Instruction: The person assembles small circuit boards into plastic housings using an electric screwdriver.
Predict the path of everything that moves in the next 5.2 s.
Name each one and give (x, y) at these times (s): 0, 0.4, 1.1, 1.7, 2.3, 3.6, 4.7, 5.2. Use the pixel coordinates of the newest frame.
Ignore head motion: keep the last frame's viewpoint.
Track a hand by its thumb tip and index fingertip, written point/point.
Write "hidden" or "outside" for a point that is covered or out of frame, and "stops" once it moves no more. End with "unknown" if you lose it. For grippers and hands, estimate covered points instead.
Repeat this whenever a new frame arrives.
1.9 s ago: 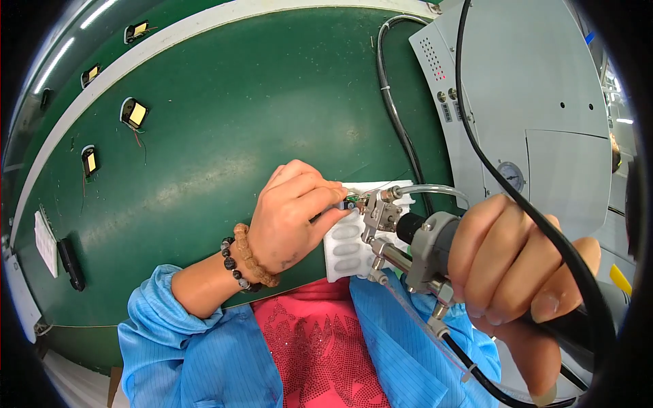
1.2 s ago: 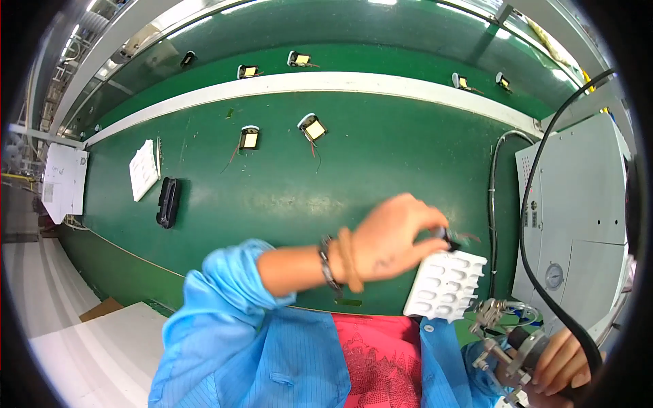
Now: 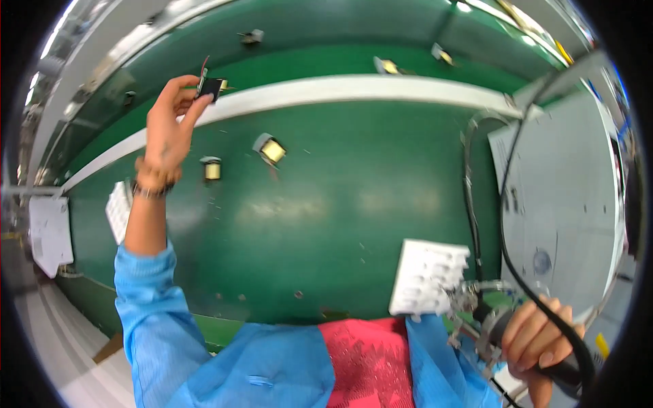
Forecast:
electric screwdriver: (520, 337) (527, 348) (510, 312) (508, 297) (529, 354) (523, 346) (514, 309) (526, 324)
small circuit board module: (208, 87) (433, 252) (425, 260) (424, 257) (280, 48) stops
small circuit board module: (223, 85) (223, 85) (223, 85) (223, 85) (223, 85) (449, 264) hidden (436, 258)
left hand: (207, 103)/(202, 83) (413, 259)/(425, 242) (413, 268)/(423, 252) (415, 266)/(425, 251) (234, 40)/(232, 34) (418, 264)/(430, 250) unknown
right hand: (525, 396)/(544, 361) outside/(550, 378) (528, 403)/(550, 335) (531, 388)/(546, 315) unknown

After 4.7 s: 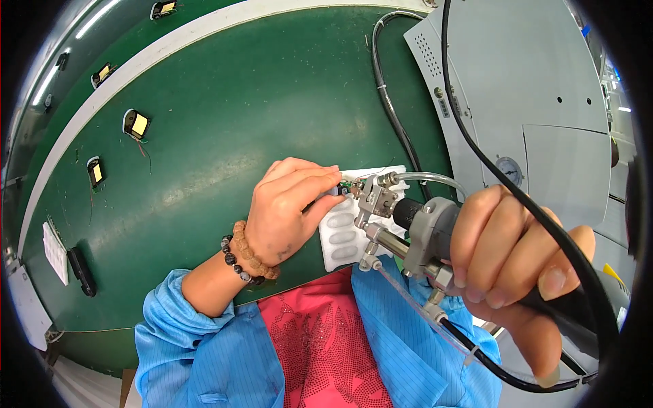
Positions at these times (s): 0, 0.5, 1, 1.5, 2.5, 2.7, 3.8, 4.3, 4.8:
electric screwdriver: (469, 248) (497, 267) (527, 318) (515, 312) (514, 281) (501, 265) (544, 313) (496, 323) (488, 338)
small circuit board module: hidden (346, 186) (114, 4) stops
small circuit board module: (101, 75) (101, 75) (101, 75) (83, 97) (355, 182) (346, 184) (345, 174) (70, 69) (70, 69)
small circuit board module: (136, 123) (136, 123) (136, 123) (136, 123) (136, 123) (136, 123) (136, 123) (136, 123) (151, 108)
right hand: (521, 378)/(547, 290) (542, 373)/(566, 299) (570, 386)/(563, 352) (566, 378)/(551, 339) (531, 388)/(565, 309) (529, 380)/(561, 294) (562, 399)/(582, 332) (499, 378)/(530, 317) (509, 394)/(530, 330)

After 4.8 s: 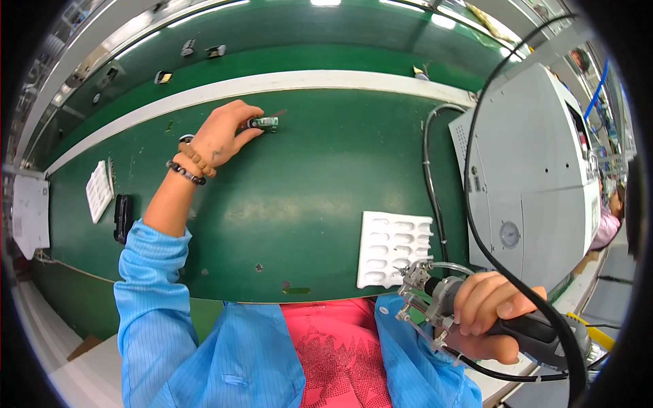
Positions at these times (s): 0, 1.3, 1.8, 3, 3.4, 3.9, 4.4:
electric screwdriver: (477, 309) (477, 247) (452, 246) (473, 303) (480, 308) (471, 312) (475, 319)
small circuit board module: (262, 123) (399, 223) (385, 228) (192, 38) stops
small circuit board module: (187, 140) (187, 140) (187, 140) (186, 132) (184, 135) (323, 256) (323, 256)
left hand: (257, 133)/(260, 114) (380, 236)/(387, 221) (375, 242)/(381, 228) (200, 130)/(185, 124) (194, 136)/(185, 123) (241, 149)/(240, 135) (303, 246)/(294, 222)
right hand: (501, 359)/(511, 309) (529, 333)/(525, 242) (501, 343)/(505, 249) (477, 366)/(504, 314) (487, 380)/(506, 315) (474, 385)/(497, 325) (485, 382)/(501, 339)

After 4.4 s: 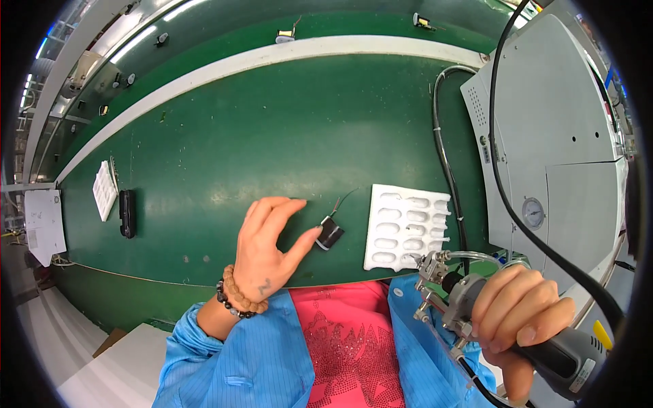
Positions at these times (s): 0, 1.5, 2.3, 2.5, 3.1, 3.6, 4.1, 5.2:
electric screwdriver: (495, 311) (515, 293) (486, 236) (477, 236) (497, 302) (538, 340) (515, 339) (509, 331)
white plastic fixture tray: (406, 228) (406, 228) (406, 228) (406, 228) (406, 228) (406, 228) (406, 228) (370, 211)
small circuit board module: (329, 233) (329, 233) (329, 233) (329, 233) (329, 233) (329, 233) (312, 250) (380, 173)
small circuit board module: (286, 36) (407, 203) (396, 211) (392, 213) (396, 218) (305, 43) (192, 62) (192, 62)
left hand: (309, 227)/(297, 202) (389, 209)/(398, 191) (384, 225)/(392, 204) (381, 225)/(388, 204) (376, 225)/(381, 202) (289, 64)/(271, 48) (328, 262)/(320, 234) (360, 180)/(374, 166)
right hand: (500, 389)/(523, 337) (515, 396)/(552, 317) (538, 396)/(564, 232) (528, 405)/(554, 235) unknown

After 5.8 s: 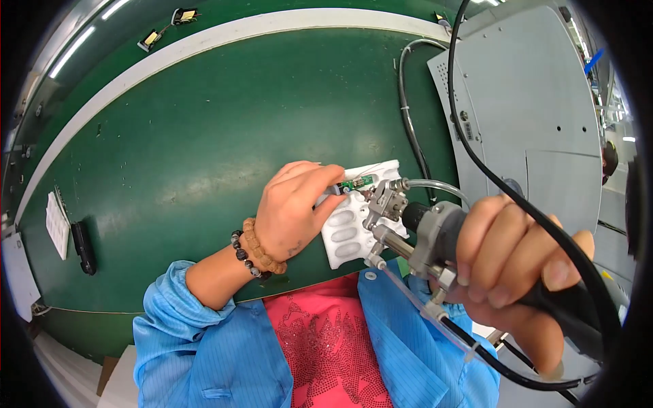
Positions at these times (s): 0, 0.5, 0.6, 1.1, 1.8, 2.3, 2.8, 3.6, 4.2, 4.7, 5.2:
electric screwdriver: (477, 252) (459, 227) (459, 227) (445, 217) (546, 293) (525, 275) (523, 286) (514, 282) (484, 207) (473, 197) (455, 178)
small circuit board module: (352, 185) (345, 180) (346, 180) (344, 185) (320, 138) outside stops
small circuit board module: (185, 16) (185, 16) (185, 16) (185, 16) (185, 16) (126, 47) (165, 14) (397, 188) (368, 168) (354, 165) (342, 169)
left hand: (339, 200)/(340, 173) (339, 198)/(343, 172) (339, 198)/(342, 172) (338, 199)/(346, 177) (324, 161)/(316, 138) (117, 62)/(125, 43) (164, 36)/(160, 20) (347, 196)/(356, 176) (350, 200)/(355, 181) (347, 202)/(351, 181) (341, 203)/(348, 182)
right hand: (517, 379)/(549, 281) (520, 362)/(540, 241) (516, 362)/(534, 245) (515, 357)/(530, 232) (583, 350)/(580, 321) (559, 331)/(558, 304) (557, 348)/(551, 320) (537, 363)/(550, 298) (564, 323)/(558, 208) (568, 323)/(555, 197) (567, 298)/(541, 185)

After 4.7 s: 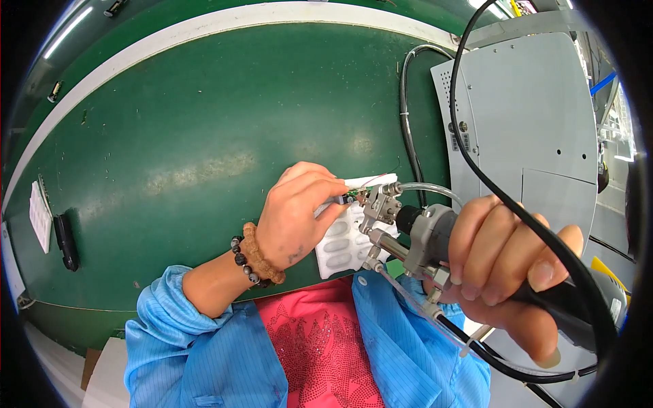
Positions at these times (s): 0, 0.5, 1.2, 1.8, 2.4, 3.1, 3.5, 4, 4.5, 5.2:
electric screwdriver: (469, 253) (456, 244) (520, 332) (499, 326) (492, 330) (499, 324) (497, 329) (495, 323) (495, 335) (488, 297)
small circuit board module: outside outside outside outside outside outside (389, 19) (311, 107) (388, 204) (377, 207)
left hand: (337, 209)/(342, 190) (331, 210)/(339, 191) (319, 199)/(316, 176) (308, 252)/(322, 259) (77, 141)/(104, 107) (106, 49)/(100, 37) (178, 10)/outside (265, 131)/(272, 100) (336, 193)/(345, 175) (344, 204)/(356, 188)
right hand: (529, 375)/(544, 278) (526, 371)/(535, 270) (535, 397)/(556, 346) (512, 393)/(533, 341) (505, 392)/(527, 339) (510, 388)/(528, 332) (500, 396)/(523, 344) (504, 395)/(527, 347) (501, 399)/(520, 358) (503, 400)/(540, 326)

